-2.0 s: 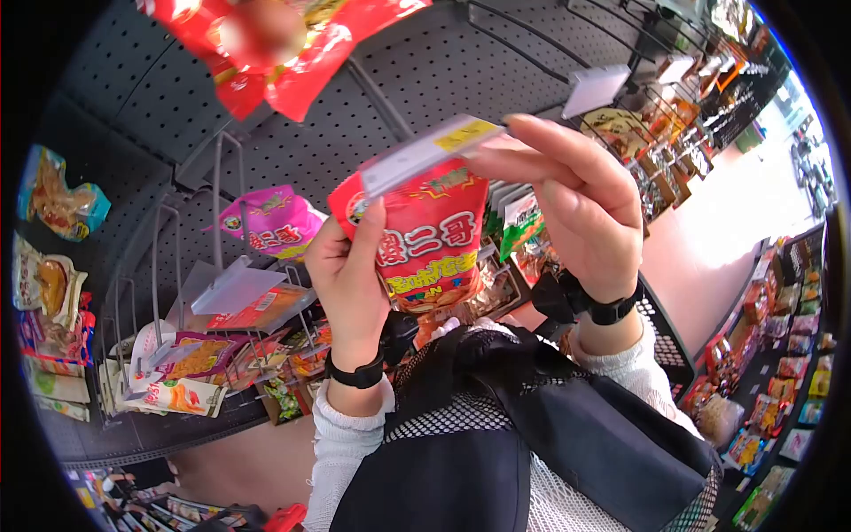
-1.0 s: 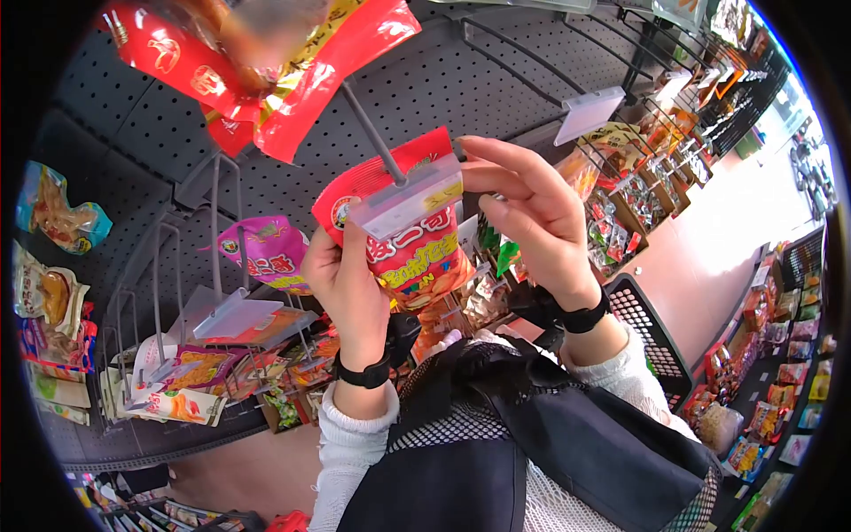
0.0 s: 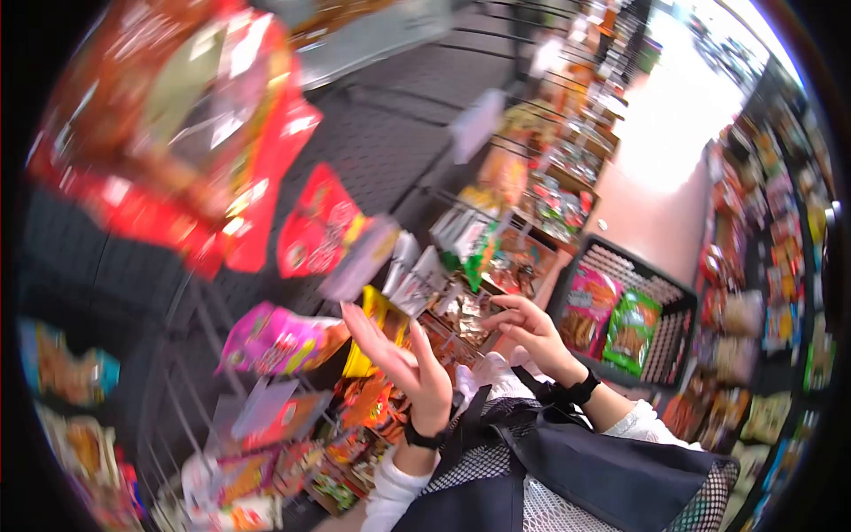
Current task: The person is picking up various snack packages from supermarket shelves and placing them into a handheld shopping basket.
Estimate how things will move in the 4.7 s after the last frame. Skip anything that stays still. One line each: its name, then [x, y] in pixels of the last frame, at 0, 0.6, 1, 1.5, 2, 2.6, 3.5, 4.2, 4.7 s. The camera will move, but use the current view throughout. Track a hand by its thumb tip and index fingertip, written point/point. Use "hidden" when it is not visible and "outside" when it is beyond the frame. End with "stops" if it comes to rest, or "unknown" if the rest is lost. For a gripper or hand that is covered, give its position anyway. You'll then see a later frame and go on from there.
pink fish snack pouch: [588, 309] [588, 309] [588, 309] [570, 301] [614, 303] [537, 289] [465, 197] [447, 199] [415, 180]
left hand: [417, 319]/[357, 303] [518, 326]/[516, 312] [568, 341]/[566, 333] [581, 337]/[581, 331] [582, 326]/[567, 303] [488, 303]/[485, 285] [408, 194]/[415, 194] [389, 205]/[405, 222] [382, 199]/[367, 193]
right hand: [509, 326]/[500, 298] [572, 327]/[570, 316] [605, 323]/[612, 316] [584, 289]/[581, 289] [634, 305]/[626, 304] [581, 235]/[570, 235] [510, 111]/[494, 110] [482, 114]/[469, 118] [439, 99]/[430, 107]

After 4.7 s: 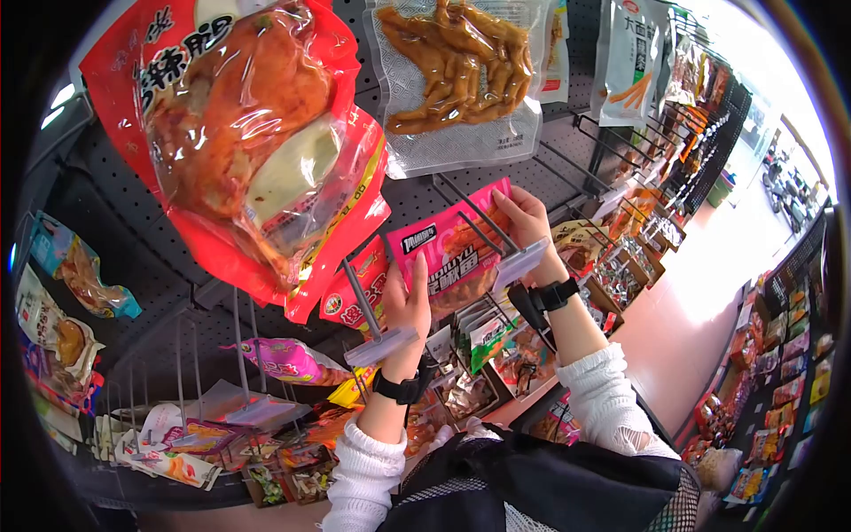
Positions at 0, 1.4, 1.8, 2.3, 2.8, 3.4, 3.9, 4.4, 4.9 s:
pink fish snack pouch: [455, 253] [441, 224] stops
pink fish snack pouch: [556, 422] [555, 405] [592, 394] [608, 395] [505, 337] [492, 299] [482, 281] [468, 257] [455, 231]
left hand: [421, 259]/[411, 247] [538, 416]/[540, 411] [556, 405]/[551, 389] [570, 391]/[571, 381] [459, 313]/[461, 308] [447, 279]/[445, 270] [445, 276]/[447, 274] [441, 270]/[437, 262] [478, 379]/[467, 357]
right hand: [501, 189]/[491, 193] [573, 407]/[583, 411] [608, 406]/[604, 402] [636, 367]/[629, 363] [548, 266]/[537, 262] [545, 229]/[533, 224] [537, 224]/[524, 220] [512, 212]/[507, 218] [567, 386]/[578, 372]

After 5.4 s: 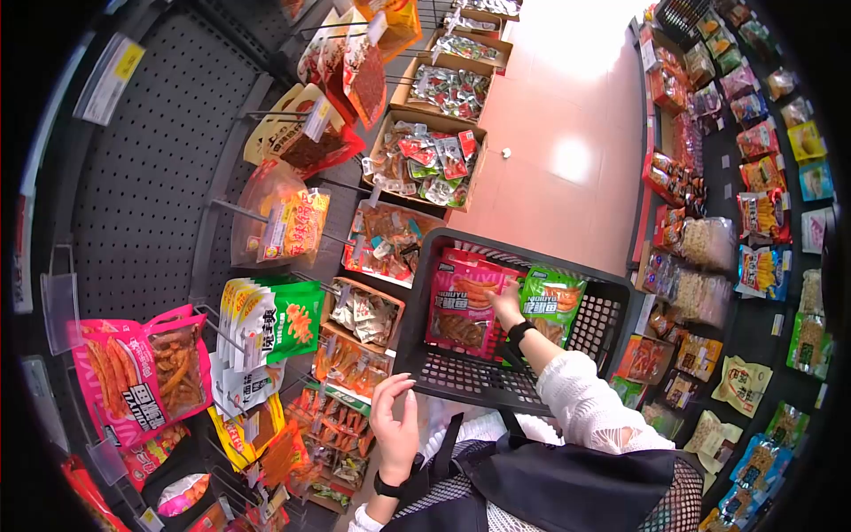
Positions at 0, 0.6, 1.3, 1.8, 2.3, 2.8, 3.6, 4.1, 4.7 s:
pink fish snack pouch: [468, 303] [471, 333] [265, 446] [191, 436] [179, 408] [161, 372] stops
green fish snack pouch: [551, 306] [551, 306] hidden hidden hidden hidden [542, 307] [536, 305] [500, 346]
left hand: [411, 392]/[411, 383] [434, 374]/[391, 335] [233, 452]/[233, 440] [175, 443]/[166, 434] [158, 425]/[161, 405] [224, 423]/[199, 422] [392, 357]/[388, 346] [427, 353]/[427, 344] [439, 382]/[407, 330]
right hand: [487, 290]/[502, 277] [510, 329]/[503, 325] [240, 395]/[236, 389] [143, 374]/[143, 367] [128, 345]/[134, 343] [255, 315]/[253, 281] [545, 317]/[570, 307] [562, 285]/[565, 289] [544, 349]/[541, 345]

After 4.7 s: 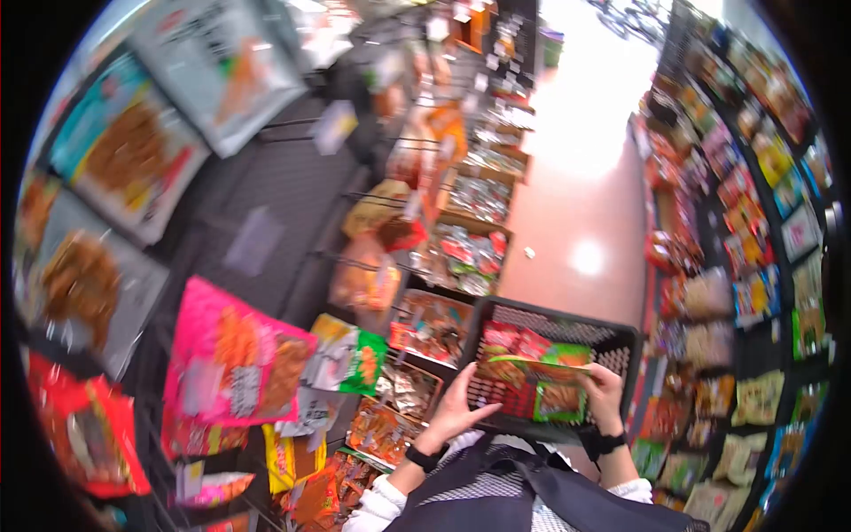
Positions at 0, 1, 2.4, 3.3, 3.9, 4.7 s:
green fish snack pouch: [535, 370] [337, 307] [295, 274] [280, 259] stops
green fish snack pouch: [561, 394] [561, 394] [561, 394] [558, 380] [547, 379] [467, 334]
left hand: [488, 400]/[463, 361] [288, 316]/[296, 307] [322, 321]/[266, 316] [525, 389]/[519, 370] [526, 396]/[523, 385] [424, 336]/[428, 330]
right hand: [568, 366]/[566, 364] [350, 206]/[346, 215] [310, 195]/[306, 202] [561, 378]/[582, 367] [557, 365]/[561, 365] [517, 281]/[501, 284]

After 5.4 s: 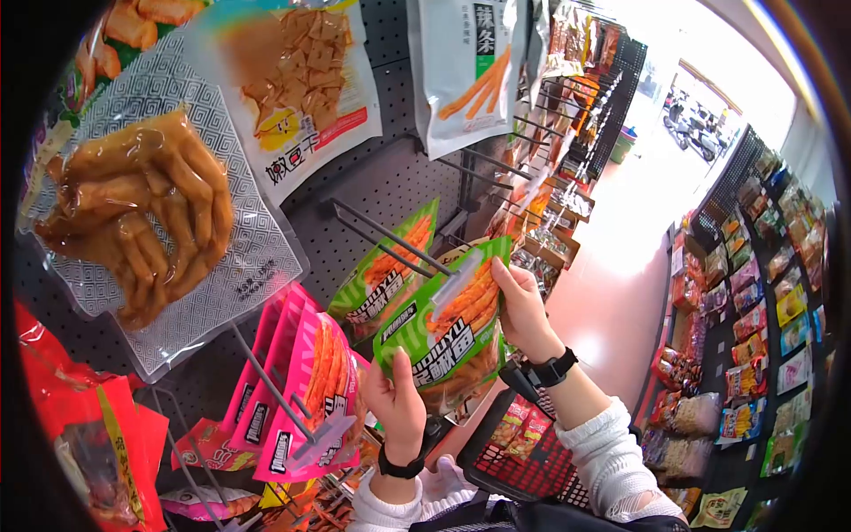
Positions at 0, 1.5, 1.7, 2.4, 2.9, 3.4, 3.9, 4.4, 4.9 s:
green fish snack pouch: [445, 330] [445, 322] [448, 321] [427, 303] [389, 281] stops
black plastic shopping basket: [532, 450] [532, 450] [532, 450] [532, 450] [532, 450] [535, 450] [554, 429] [569, 417] [570, 426]
left hand: [396, 349]/[406, 346] [411, 368]/[407, 349] [413, 369]/[409, 350] [396, 361]/[376, 346] [448, 415]/[411, 394] [455, 443]/[442, 431] [477, 414]/[470, 413] [497, 401]/[490, 401] [501, 422]/[490, 418]
right hand: [497, 257]/[476, 264] [507, 264]/[493, 273] [508, 264]/[494, 275] [471, 249]/[458, 251] [531, 443]/[540, 429] [604, 459]/[632, 446] [623, 442]/[628, 440] [635, 427]/[641, 423] [634, 440]/[641, 436]

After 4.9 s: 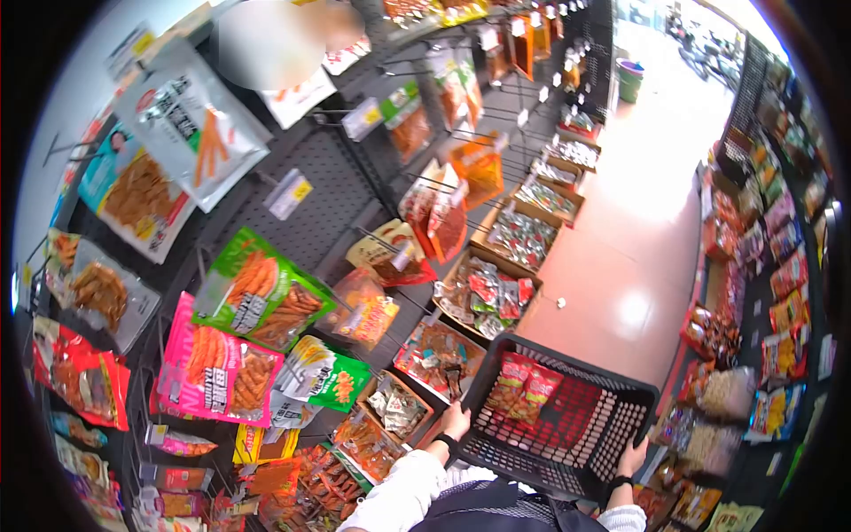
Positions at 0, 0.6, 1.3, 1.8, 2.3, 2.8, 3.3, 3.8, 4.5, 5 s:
black plastic shopping basket: [556, 415] [575, 397] [580, 377] [574, 378] [577, 363] stops
small red snack bag: [509, 383] [509, 383] [509, 383] [509, 383] [509, 383] [528, 340] [539, 348] [552, 351] [503, 301] [336, 246]
small red snack bag: [536, 394] [536, 394] [536, 394] [536, 394] [536, 394] [556, 350] [562, 351] [563, 363] [584, 338] [477, 295]
left hand: [471, 407]/[462, 403] [495, 386]/[487, 385] [500, 357]/[492, 356] [494, 359]/[485, 358] [527, 344]/[528, 323] [539, 340]/[520, 327] [541, 332]/[532, 335] [545, 348]/[547, 332] [475, 298]/[477, 295] [324, 250]/[329, 246]
right hand: [633, 437]/[644, 432] [643, 428]/[651, 423] [651, 409]/[658, 407] [652, 399]/[660, 399] [634, 365]/[645, 351] [558, 347]/[574, 350] [569, 348]/[572, 346] [571, 371]/[572, 368] [603, 331]/[599, 328] [536, 281]/[532, 284]

